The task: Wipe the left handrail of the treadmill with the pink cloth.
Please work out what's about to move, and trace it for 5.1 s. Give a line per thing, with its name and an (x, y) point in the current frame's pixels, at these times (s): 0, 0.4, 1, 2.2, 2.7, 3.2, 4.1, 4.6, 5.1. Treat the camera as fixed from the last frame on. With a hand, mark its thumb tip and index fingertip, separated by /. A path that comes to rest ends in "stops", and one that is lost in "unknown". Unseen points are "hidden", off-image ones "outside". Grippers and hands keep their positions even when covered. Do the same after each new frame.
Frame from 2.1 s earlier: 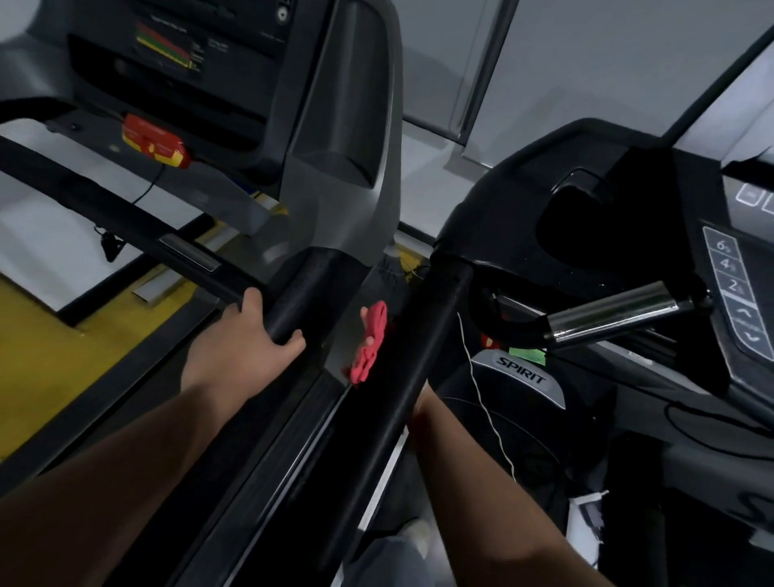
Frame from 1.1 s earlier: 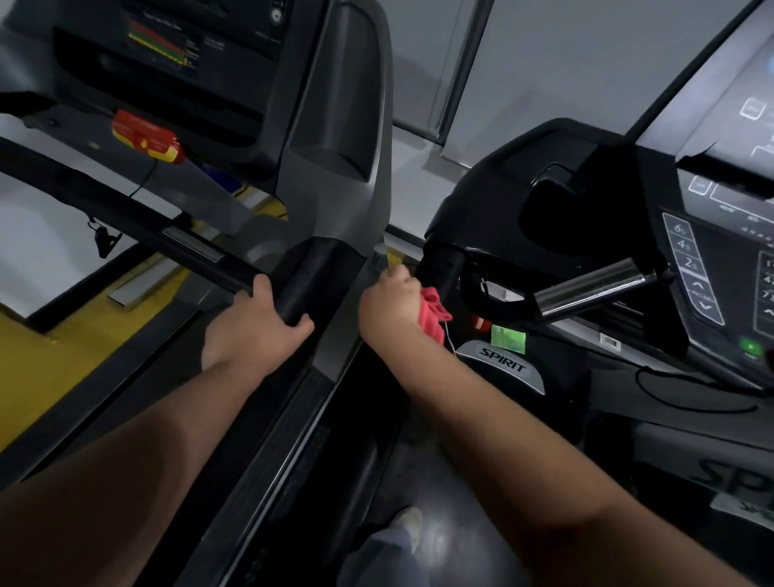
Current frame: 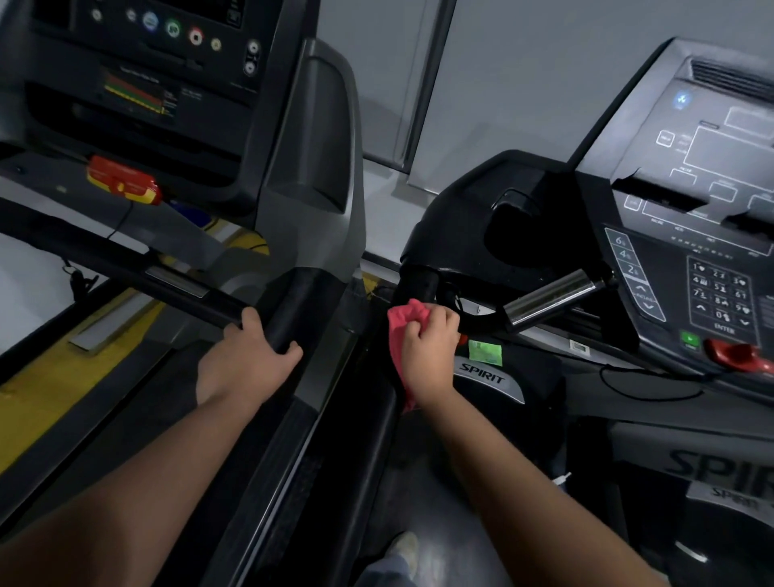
pink cloth: (403, 333) (395, 341) (404, 328) (406, 314) (396, 332) (372, 347) (419, 288) (370, 343) (362, 347)
right hand: (417, 323)/(416, 313) (402, 328)/(415, 310) (425, 307)/(416, 307) (411, 282)/(419, 289) (398, 299)/(403, 296) (379, 333)/(374, 319) (422, 294)/(423, 274) (422, 318)/(406, 324) (382, 316)/(358, 314)

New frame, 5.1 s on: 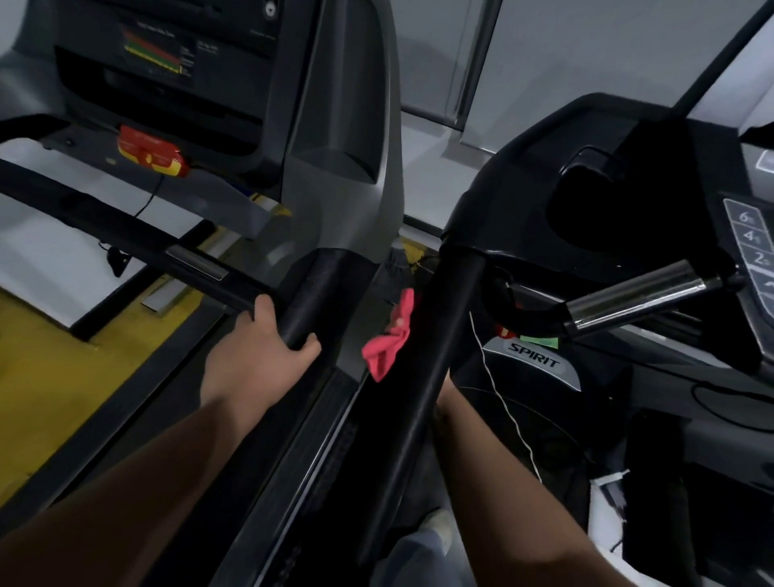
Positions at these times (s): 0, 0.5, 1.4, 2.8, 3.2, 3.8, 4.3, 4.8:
pink cloth: (389, 341) (465, 302) (474, 280) (397, 367) (440, 268) (423, 327) (437, 320) (407, 369)
left hand: (312, 329)/(271, 307) (310, 329)/(269, 307) (310, 330)/(268, 310) (305, 335)/(263, 324) (308, 328)/(272, 315) (310, 329)/(272, 316) (309, 330)/(272, 315) (293, 321)/(259, 315)
right hand: (414, 307)/(386, 305) (463, 304)/(476, 288) (403, 298)/(418, 275) (320, 430)/(356, 404) (387, 334)/(398, 300) (348, 365)/(375, 376) (424, 339)/(452, 302) (388, 369)/(450, 353)

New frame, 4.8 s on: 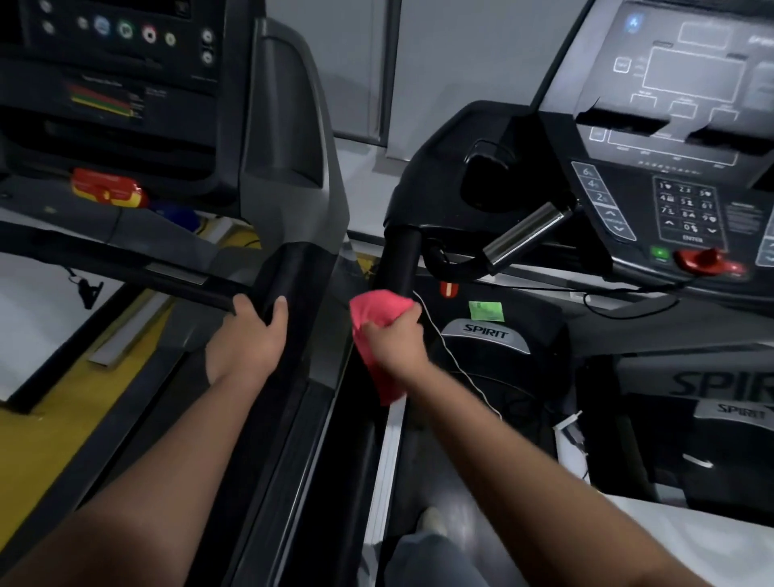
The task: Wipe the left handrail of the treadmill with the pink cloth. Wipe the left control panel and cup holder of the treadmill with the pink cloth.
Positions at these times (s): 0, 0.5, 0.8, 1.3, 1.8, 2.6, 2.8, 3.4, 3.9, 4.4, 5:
pink cloth: (376, 324) (415, 296) (409, 354) (450, 315) (609, 157) (532, 193) (555, 206) (538, 220) (579, 212) (586, 220) (547, 218)
left hand: (278, 297)/(245, 303) (365, 296)/(355, 285) (408, 280)/(381, 260) (434, 246)/(398, 267) (423, 248)/(394, 264) (423, 244)/(394, 264) (423, 244)/(391, 262) (421, 246)/(383, 251) (584, 171)/(570, 161) (625, 179)/(591, 213) (600, 208)/(585, 203)
right hand: (361, 324)/(408, 308) (414, 245)/(384, 265) (409, 302)/(367, 338) (446, 256)/(434, 284) (611, 112)/(594, 134) (537, 187)/(544, 189) (546, 202)/(558, 183) (526, 215)/(529, 221) (567, 175)/(543, 178) (599, 180)/(589, 164) (586, 184)/(587, 158)

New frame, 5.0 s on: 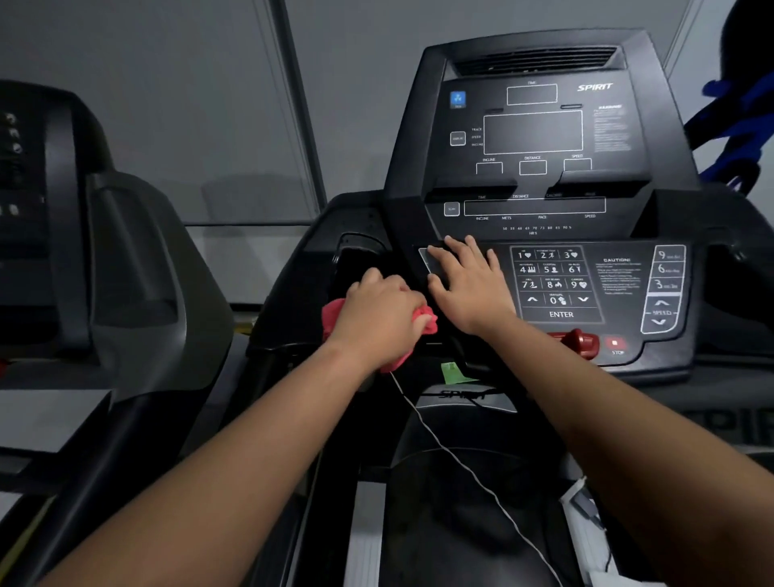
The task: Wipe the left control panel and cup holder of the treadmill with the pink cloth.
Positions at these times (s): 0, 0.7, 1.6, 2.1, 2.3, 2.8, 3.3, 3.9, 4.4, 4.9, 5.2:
pink cloth: (381, 327) (406, 326) (373, 298) (398, 334) (397, 335) (382, 345) (373, 353) (359, 345) (347, 376) (340, 371) (329, 381)
left hand: (431, 307)/(426, 299) (431, 295)/(412, 314) (425, 353)/(419, 336) (431, 326)/(428, 299) (427, 321)/(421, 311) (409, 301)/(413, 314) (412, 348)/(389, 346) (387, 354)/(352, 339) (382, 390)/(373, 373) (356, 382)/(337, 362) (355, 402)/(343, 369)

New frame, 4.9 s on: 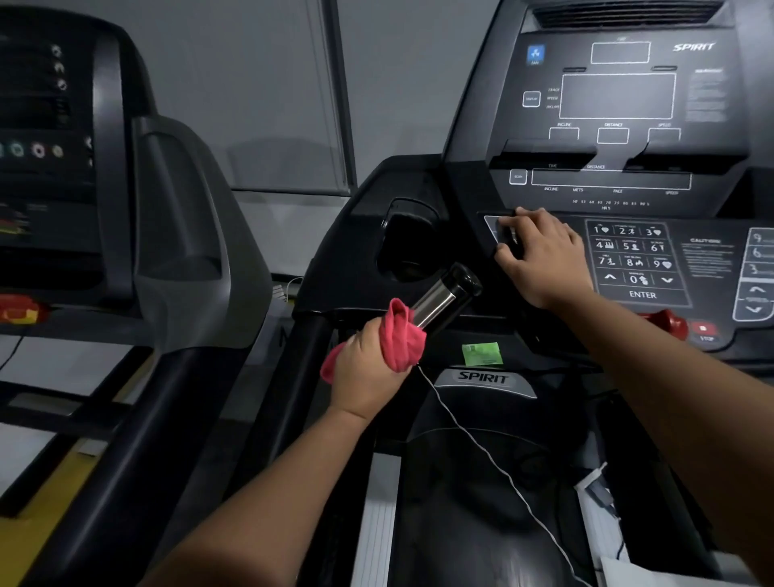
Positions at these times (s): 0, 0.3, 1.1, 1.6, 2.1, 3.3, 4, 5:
pink cloth: (394, 339) (381, 349) (360, 361) (368, 349) (374, 353) (369, 351) (452, 295) (448, 293)
left hand: (411, 351)/(392, 329) (409, 372)/(395, 337) (359, 394)/(378, 368) (419, 363)/(375, 327) (392, 373)/(391, 355) (381, 379)/(388, 336) (504, 309)/(437, 257) (447, 331)/(478, 315)

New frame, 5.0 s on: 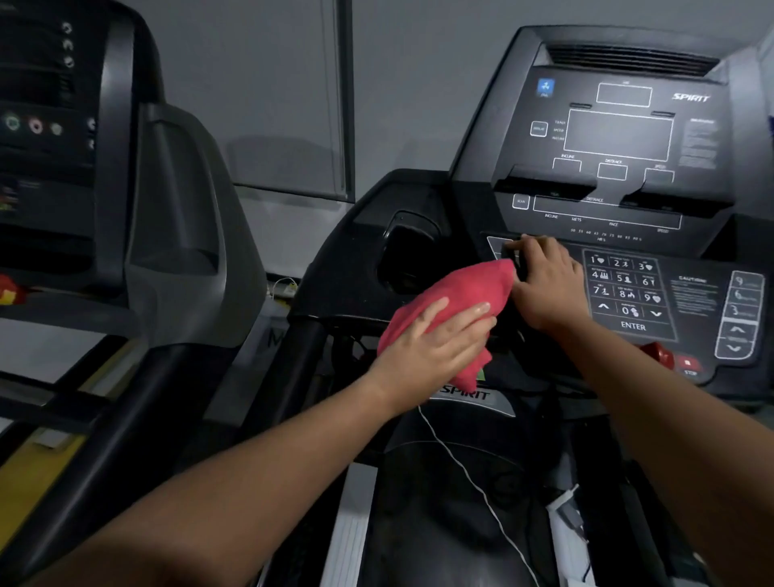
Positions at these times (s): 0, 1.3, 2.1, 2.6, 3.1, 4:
pink cloth: (447, 309) (416, 359) (361, 371) (360, 364) (408, 348) (455, 309)
left hand: (444, 346)/(476, 333) (448, 341)/(436, 342) (376, 410)/(369, 403) (384, 404)/(387, 374) (457, 361)/(424, 324) (446, 351)/(495, 301)

